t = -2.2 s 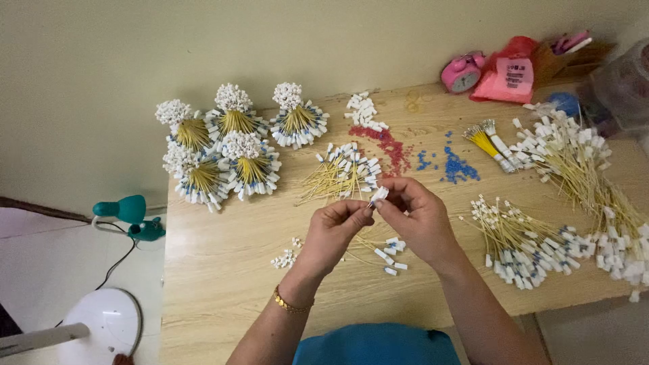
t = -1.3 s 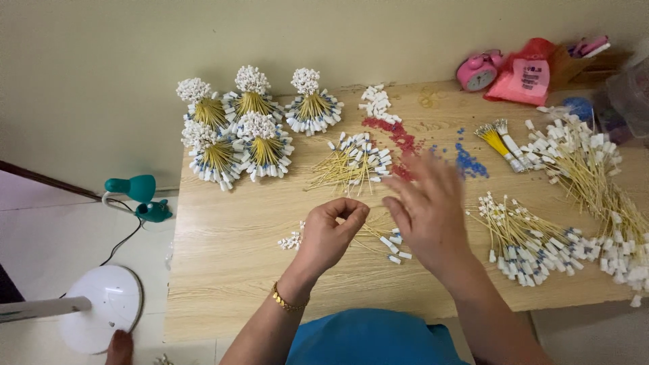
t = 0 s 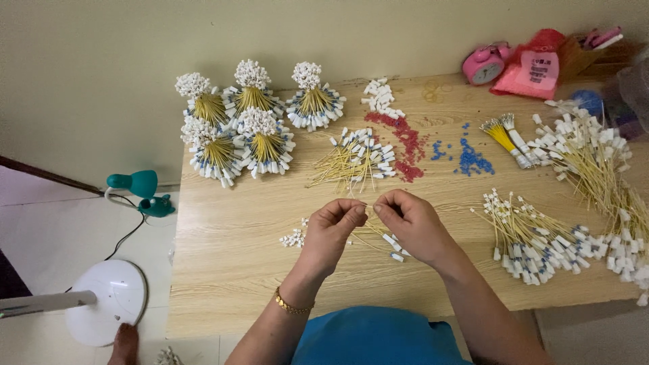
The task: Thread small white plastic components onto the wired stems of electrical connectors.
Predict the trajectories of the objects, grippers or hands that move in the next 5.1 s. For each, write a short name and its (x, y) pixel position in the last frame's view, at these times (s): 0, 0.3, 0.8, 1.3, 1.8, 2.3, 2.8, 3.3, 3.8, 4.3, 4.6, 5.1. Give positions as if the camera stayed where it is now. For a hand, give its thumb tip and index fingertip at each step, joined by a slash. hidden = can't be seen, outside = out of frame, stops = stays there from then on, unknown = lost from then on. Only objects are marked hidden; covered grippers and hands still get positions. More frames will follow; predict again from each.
yellow-wired white connector: (372, 206) (370, 210) (368, 213) (367, 214) (370, 222) (367, 222) (370, 225) (376, 210) (375, 212) (375, 213) stops
left hand: (360, 210)/(364, 207) (360, 211)/(363, 209) (355, 214)/(361, 213) (358, 214)/(361, 213) (316, 220)/(313, 212) (312, 222)/(312, 217) (317, 234)/(314, 237) (327, 226)/(330, 220) (354, 211)/(359, 203) (356, 214)/(361, 207) stops
right hand: (377, 209)/(376, 212) (376, 212)/(375, 216) (372, 213)/(372, 216) (370, 215)/(371, 217) (371, 228)/(374, 232) (369, 225)/(370, 225) (372, 226)/(374, 229) (378, 213)/(378, 215) (380, 214)/(379, 217) (379, 217)/(379, 219) (377, 218)/(379, 222) (375, 220)/(378, 222)

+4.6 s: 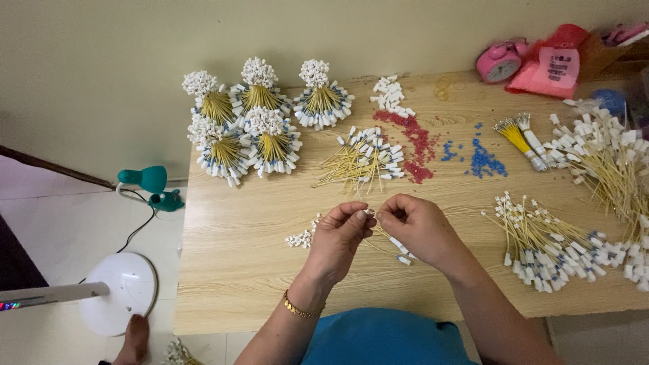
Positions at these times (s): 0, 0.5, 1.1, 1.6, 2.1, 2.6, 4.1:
yellow-wired white connector: (376, 214) (376, 215) (371, 216) (365, 227) hidden hidden hidden
yellow-wired white connector: hidden hidden hidden hidden (359, 148) (370, 159) (376, 212)
left hand: (359, 214)/(364, 208) (361, 217)/(365, 210) (363, 218)/(367, 214) (352, 234)/(355, 230) (341, 225)/(339, 215) (362, 167)/(361, 153) (367, 213)/(367, 210)
right hand: (381, 218)/(383, 221) (378, 219)/(382, 221) (373, 219)/(376, 221) (369, 212)/(372, 217) (369, 152)/(358, 151) (378, 171)/(381, 161) (382, 218)/(385, 214)

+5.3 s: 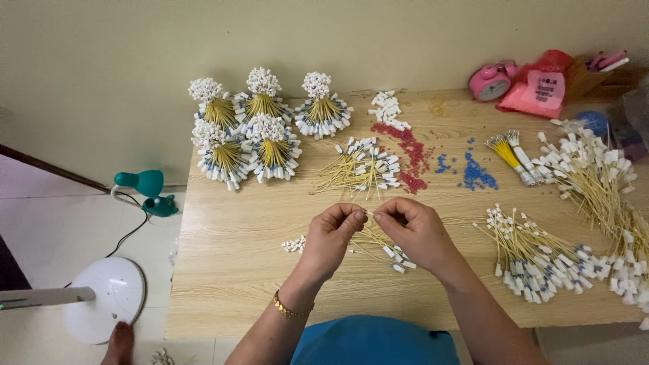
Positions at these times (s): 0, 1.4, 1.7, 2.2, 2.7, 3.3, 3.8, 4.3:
yellow-wired white connector: (372, 213) (362, 227) (373, 232) (371, 225) (371, 216) (381, 225) stops
left hand: (361, 215)/(366, 215) (352, 224)/(358, 229) (324, 228)/(324, 226) (318, 227)/(312, 227) (343, 215)/(347, 207) (365, 225)/(373, 225) (362, 222)/(367, 217) (364, 227)/(372, 221)
right hand: (377, 217)/(376, 218) (369, 229)/(369, 229) (374, 234)/(376, 239) (371, 224)/(375, 230) (373, 216)/(374, 222) (383, 227)/(386, 229) stops

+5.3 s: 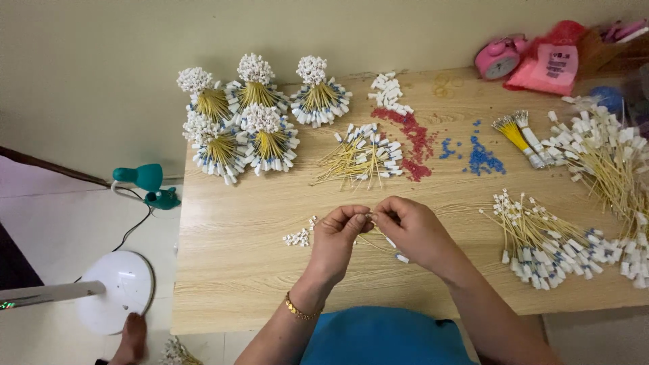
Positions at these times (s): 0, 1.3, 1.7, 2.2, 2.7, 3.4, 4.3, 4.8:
yellow-wired white connector: hidden (367, 157) (367, 175) (382, 195) (402, 193) (376, 212) (375, 206) (373, 203)
left hand: (362, 216)/(366, 210) (342, 202)/(342, 198) (364, 169)/(369, 169) (377, 203)/(387, 203) (369, 211)/(373, 214) (369, 215)/(373, 216) (362, 207)/(368, 205) (358, 207)/(363, 200)
right hand: (376, 218)/(376, 218) (367, 157)/(375, 161) (362, 193)/(373, 196) (391, 184)/(389, 177) (445, 174)/(445, 166) (380, 220)/(384, 213) (381, 209)/(380, 209) (381, 207)/(381, 208)

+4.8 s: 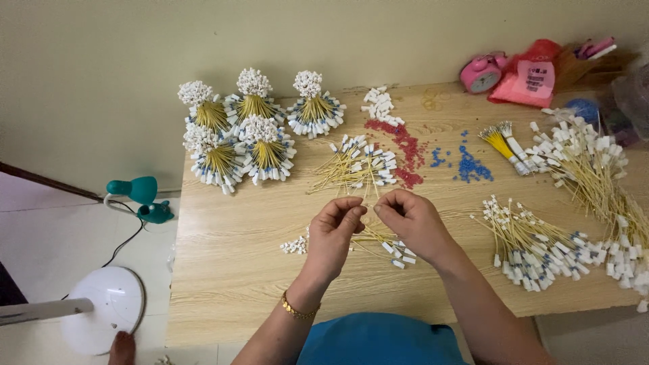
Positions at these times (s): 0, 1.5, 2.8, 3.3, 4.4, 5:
yellow-wired white connector: (371, 206) (382, 207) (384, 215) (382, 216) (382, 218) (379, 220)
left hand: (358, 210)/(362, 203) (292, 202)/(292, 197) (370, 215)/(374, 213) (371, 216)/(378, 217) (368, 219)/(374, 212) (370, 221)/(375, 216)
right hand: (379, 209)/(379, 211) (383, 206)/(384, 214) (387, 217)/(388, 219) (387, 216)/(386, 221) (385, 221)/(388, 224) (382, 222)/(385, 224)

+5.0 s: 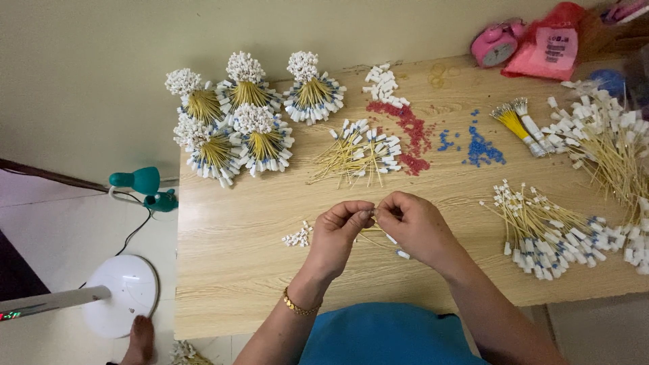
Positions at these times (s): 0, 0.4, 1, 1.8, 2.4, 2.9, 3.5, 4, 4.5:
yellow-wired white connector: hidden hidden (369, 154) (361, 154) (371, 158) (384, 186) (369, 190) (371, 193) (371, 195)
left hand: (366, 214)/(372, 208) (362, 217)/(368, 214) (351, 218)/(352, 211) (360, 149)/(363, 152) (362, 167)/(368, 166) (365, 194)/(368, 196) (359, 196)/(365, 192) stops
right hand: (379, 215)/(382, 217) (370, 216)/(374, 220) (367, 153)/(374, 156) (361, 163)/(368, 167) (384, 143)/(382, 144) (401, 183)/(412, 158) (375, 197)/(376, 196) stops

